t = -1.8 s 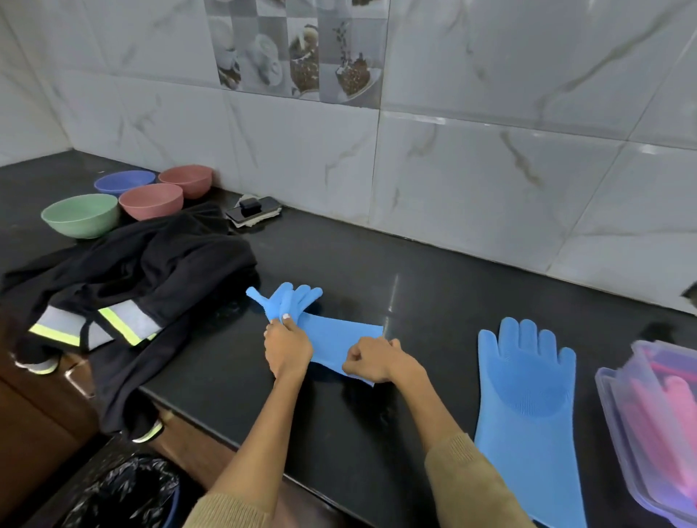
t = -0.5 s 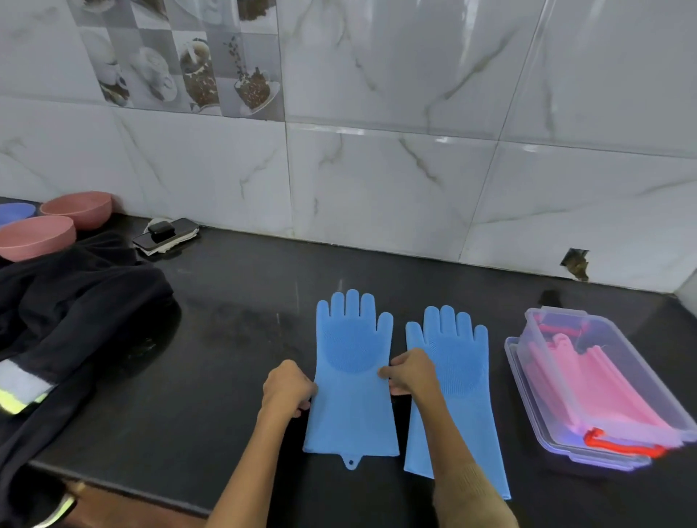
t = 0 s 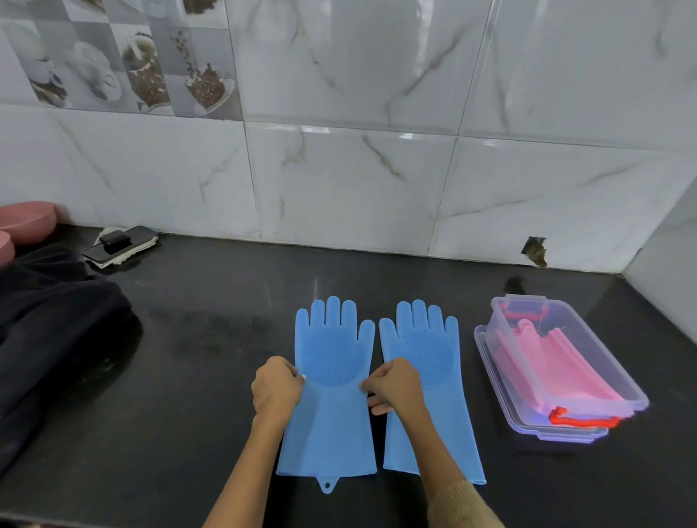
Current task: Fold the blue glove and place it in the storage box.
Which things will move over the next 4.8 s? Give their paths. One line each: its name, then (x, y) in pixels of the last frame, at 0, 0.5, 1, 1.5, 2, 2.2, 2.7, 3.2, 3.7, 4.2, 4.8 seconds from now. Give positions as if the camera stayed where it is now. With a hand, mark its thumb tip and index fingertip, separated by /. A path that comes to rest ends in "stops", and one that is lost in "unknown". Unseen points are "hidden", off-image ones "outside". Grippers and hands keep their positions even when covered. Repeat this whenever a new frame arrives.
blue silicone glove: (330, 394) (342, 387) (338, 377) (338, 377) (338, 377) (338, 377) (341, 387) (345, 384) (346, 388) (347, 391) (350, 404)
blue silicone glove: (433, 390) (418, 393) (428, 391) (431, 372) (348, 369) (347, 376) (344, 373) (345, 375) (346, 380) (346, 384) (348, 374)
left hand: (301, 373)/(297, 379) (318, 353)/(316, 348) (403, 356)/(398, 343) (418, 348)/(423, 301) (321, 337)/(313, 310) (316, 332)/(302, 335) (306, 329)/(302, 343) (312, 390)/(303, 395) (319, 417)/(301, 425) (315, 450)/(294, 453) (320, 401)/(313, 383)
right hand: (365, 389)/(370, 385) (426, 363)/(426, 363) (435, 338)/(453, 345) (437, 325)/(430, 315) (367, 326)/(369, 322) (373, 324)/(375, 331) (378, 330)/(379, 340) (380, 392)/(387, 400) (384, 417)/(396, 427) (397, 453)/(402, 436) (399, 422)/(393, 413)

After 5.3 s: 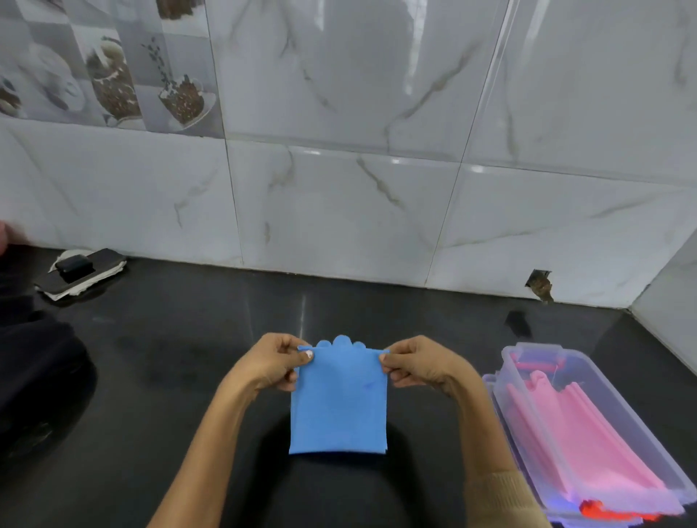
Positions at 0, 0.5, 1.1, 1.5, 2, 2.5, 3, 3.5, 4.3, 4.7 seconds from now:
blue silicone glove: (340, 401) (339, 395) (337, 414) (331, 461) (371, 431) (601, 401) (595, 411) (574, 400) (359, 417) (360, 425)
blue silicone glove: (341, 344) (337, 344) (335, 357) (332, 387) (368, 367) (581, 336) (579, 356) (554, 355) (374, 347) (349, 347)
clear storage box with red buckles: (588, 433) (588, 433) (588, 433) (588, 433) (588, 433) (588, 433) (588, 433) (574, 429) (375, 410) (352, 416)
clear plastic lid: (523, 468) (523, 468) (523, 468) (523, 468) (523, 468) (523, 468) (523, 468) (523, 468) (366, 495) (361, 504)
left hand: (311, 352)/(313, 354) (304, 355)/(287, 349) (310, 389)/(297, 402) (313, 421)/(294, 420) (341, 402)/(327, 381) (557, 377)/(526, 353) (569, 388)/(527, 336) (568, 412)/(543, 360) (357, 384)/(353, 353) (351, 394)/(334, 345)
right hand: (378, 358)/(375, 364) (370, 360)/(379, 366) (370, 379)/(374, 387) (363, 419)/(372, 390) (404, 405)/(418, 370) (630, 380)/(663, 373) (615, 381)/(624, 350) (546, 409)/(550, 359) (356, 389)/(371, 346) (349, 374)/(357, 329)

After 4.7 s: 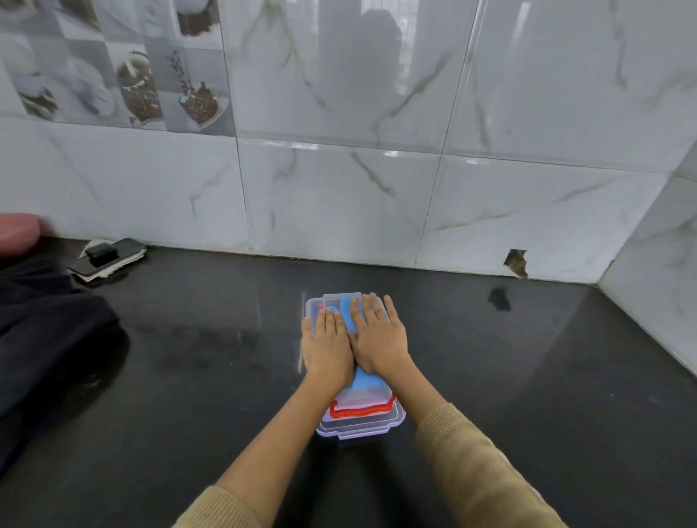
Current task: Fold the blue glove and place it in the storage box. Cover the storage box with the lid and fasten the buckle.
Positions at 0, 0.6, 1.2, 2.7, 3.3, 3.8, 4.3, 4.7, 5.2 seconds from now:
blue silicone glove: (357, 365) (351, 337) (355, 351) (323, 361) (374, 362) (375, 362) (375, 362) (375, 362) hidden
blue silicone glove: (347, 308) (351, 308) (354, 309) (324, 315) (374, 317) (374, 316) (374, 316) (374, 316) hidden
clear storage box with red buckles: (351, 359) (355, 355) (355, 354) (322, 364) (374, 365) stops
clear plastic lid: (358, 426) (356, 422) (356, 422) (356, 422) (356, 422) (453, 375) (461, 368) (495, 249) (378, 339)
left hand: (349, 344)/(334, 306) (357, 352)/(344, 313) (331, 340)/(335, 335) (292, 346)/(299, 341) (349, 344)/(348, 337) (347, 344)/(333, 320) (348, 345)/(335, 323) (351, 345)/(335, 324) (318, 331)/(345, 333)
right hand: (348, 327)/(353, 293) (348, 337)/(356, 303) (378, 333)/(381, 320) (351, 343)/(346, 330) (408, 343)/(400, 336) (396, 370)/(400, 368) (413, 383)/(422, 364) (526, 289)/(526, 272) (422, 341)/(422, 331)

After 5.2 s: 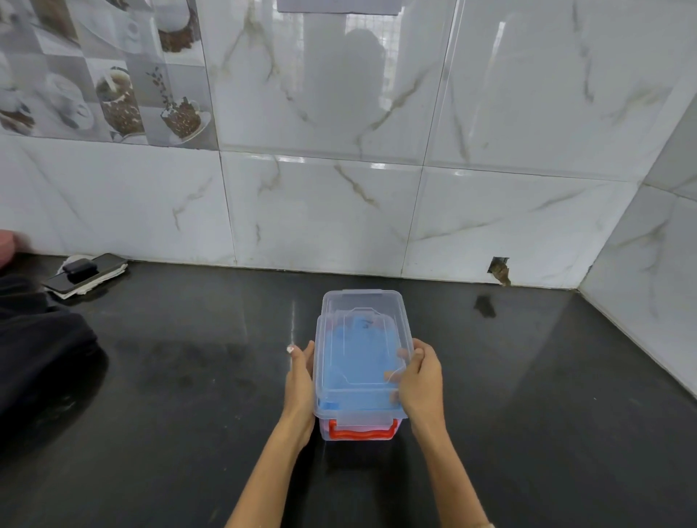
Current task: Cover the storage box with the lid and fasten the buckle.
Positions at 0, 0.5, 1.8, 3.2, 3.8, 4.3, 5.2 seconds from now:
clear storage box with red buckles: (359, 381) (359, 381) (350, 383) (349, 407) (349, 402) (348, 395) (349, 394)
clear plastic lid: (363, 351) (358, 359) (350, 367) (350, 393) (350, 388) stops
left hand: (302, 344)/(331, 345) (325, 357)/(328, 346) (317, 301)/(318, 319) (306, 368)/(298, 392) (303, 373)/(305, 365) (352, 454)/(352, 426) (339, 429)/(344, 425)
right hand: (407, 351)/(406, 341) (397, 360)/(404, 346) (387, 308)/(384, 322) (397, 374)/(387, 400) (393, 391)/(393, 384) (354, 470)/(363, 425) (377, 424)/(367, 432)

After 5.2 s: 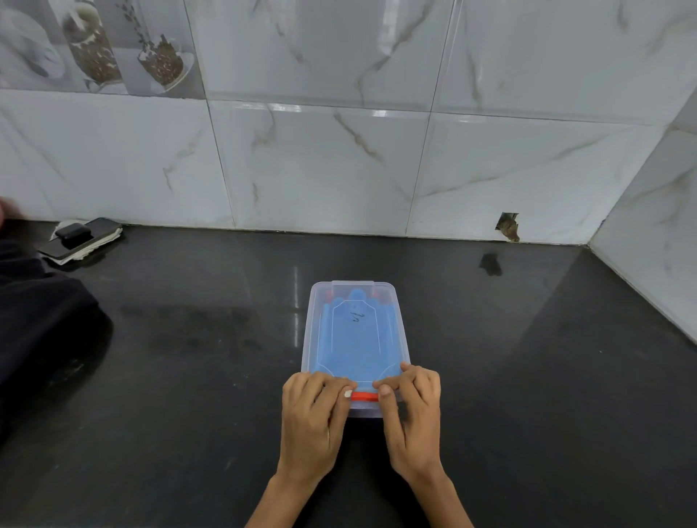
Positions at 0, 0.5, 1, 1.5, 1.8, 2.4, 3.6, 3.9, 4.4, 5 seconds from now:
clear storage box with red buckles: (355, 352) (356, 354) (358, 355) (358, 355) (357, 351) (356, 352) (357, 346) (388, 358) (367, 347) (346, 348)
clear plastic lid: (355, 342) (356, 343) (358, 345) (358, 345) (357, 343) (356, 343) (357, 336) (389, 348) (368, 331) (346, 335)
left hand: (347, 385)/(352, 381) (330, 244)/(317, 230) (362, 278)/(329, 294) (362, 284)/(334, 302) (356, 284)/(340, 285) (355, 284)/(343, 283) (311, 342)/(333, 338) (377, 388)/(374, 380) (298, 306)/(332, 312) (268, 329)/(310, 329)
right hand: (385, 379)/(375, 387) (374, 247)/(374, 245) (370, 264)/(379, 290) (374, 264)/(379, 295) (372, 260)/(372, 291) (372, 260)/(364, 282) (414, 344)/(409, 333) (467, 364)/(463, 359) (432, 322)/(422, 329) (406, 337)/(391, 324)

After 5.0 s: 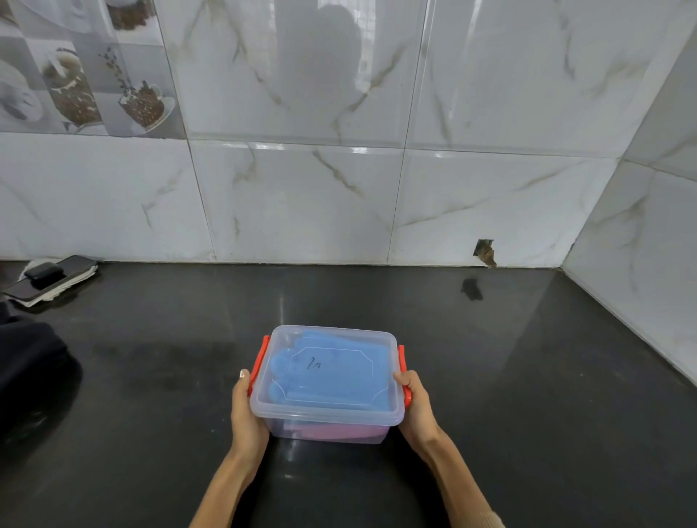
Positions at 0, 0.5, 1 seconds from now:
clear storage box with red buckles: (329, 385) (330, 379) (446, 380)
clear plastic lid: (329, 372) (331, 364) (449, 365)
left hand: (248, 369)/(292, 367) (261, 352)/(292, 356) (368, 325)/(393, 343)
right hand: (389, 371)/(374, 358) (394, 364)/(371, 365) (513, 397)/(497, 382)

